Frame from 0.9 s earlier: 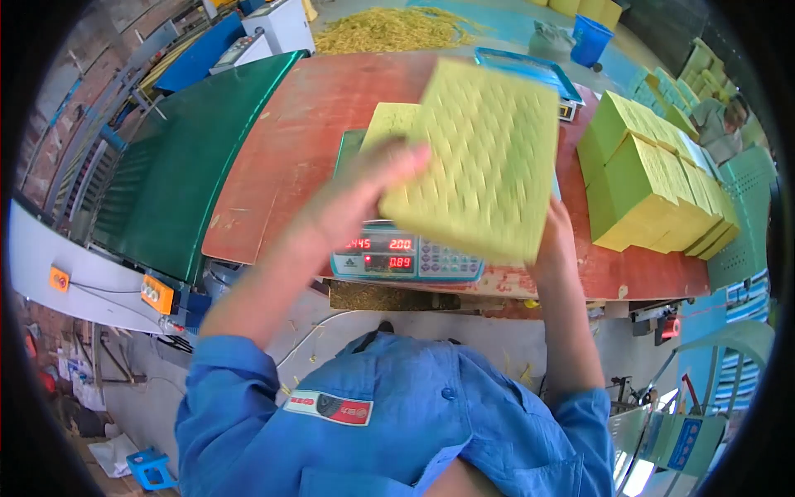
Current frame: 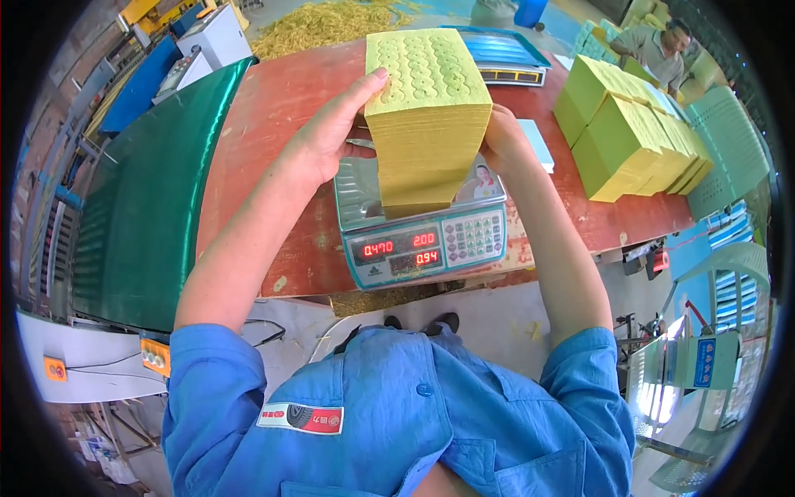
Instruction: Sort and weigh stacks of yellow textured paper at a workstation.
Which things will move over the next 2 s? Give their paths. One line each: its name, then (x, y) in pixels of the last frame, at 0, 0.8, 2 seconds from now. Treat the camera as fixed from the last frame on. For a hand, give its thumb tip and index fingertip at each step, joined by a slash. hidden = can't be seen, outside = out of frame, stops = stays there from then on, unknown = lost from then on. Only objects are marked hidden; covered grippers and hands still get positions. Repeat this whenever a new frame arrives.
stack of yellow textured paper: (426, 102) (437, 112) (386, 111)
left hand: (382, 69)/(392, 94) (368, 127)/(396, 124) (277, 284)/(262, 279)
right hand: (463, 100)/(449, 105) (486, 127)/(474, 119) (560, 212)/(550, 205)

